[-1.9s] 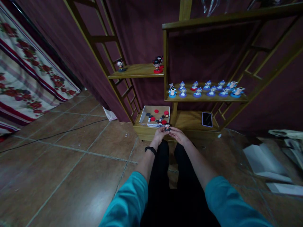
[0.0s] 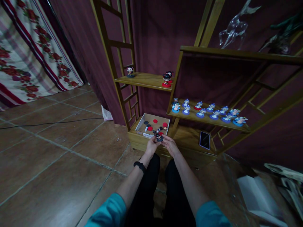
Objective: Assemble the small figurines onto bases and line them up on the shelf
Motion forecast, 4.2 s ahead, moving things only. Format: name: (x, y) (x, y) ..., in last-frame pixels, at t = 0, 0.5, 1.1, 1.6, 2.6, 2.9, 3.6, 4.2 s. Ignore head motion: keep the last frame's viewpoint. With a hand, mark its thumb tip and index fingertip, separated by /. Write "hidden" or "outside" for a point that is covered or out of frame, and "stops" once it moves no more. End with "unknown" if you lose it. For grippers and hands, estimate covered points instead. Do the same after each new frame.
small black-haired figurine with dark round base: (159, 137) (158, 136) (158, 135) (156, 133) (154, 130) (155, 130) (155, 129) (157, 129)
left hand: (162, 143)/(161, 138) (163, 142)/(160, 137) (162, 140)/(158, 134) (159, 137)/(157, 132) (157, 134)/(155, 131) (157, 134)/(156, 130) (157, 134)/(155, 129) (159, 133)/(158, 128)
right hand: (163, 140)/(162, 136) (163, 139)/(163, 134) (162, 138)/(162, 134) (159, 136)/(160, 132) (157, 133)/(158, 130) (156, 133)/(158, 130) (157, 132)/(158, 130) (159, 131)/(160, 128)

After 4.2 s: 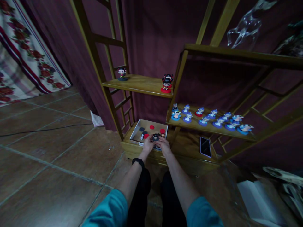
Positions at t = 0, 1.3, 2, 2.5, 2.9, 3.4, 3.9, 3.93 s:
small black-haired figurine with dark round base: (155, 138) (155, 139) (153, 139) (152, 139) (152, 139) (148, 138) (140, 126) (138, 125)
left hand: (157, 143)/(156, 137) (156, 143)/(155, 137) (155, 145)/(155, 139) (156, 144)/(155, 139) (155, 144)/(153, 138) (153, 144)/(151, 139) (145, 133)/(142, 128) (144, 132)/(141, 126)

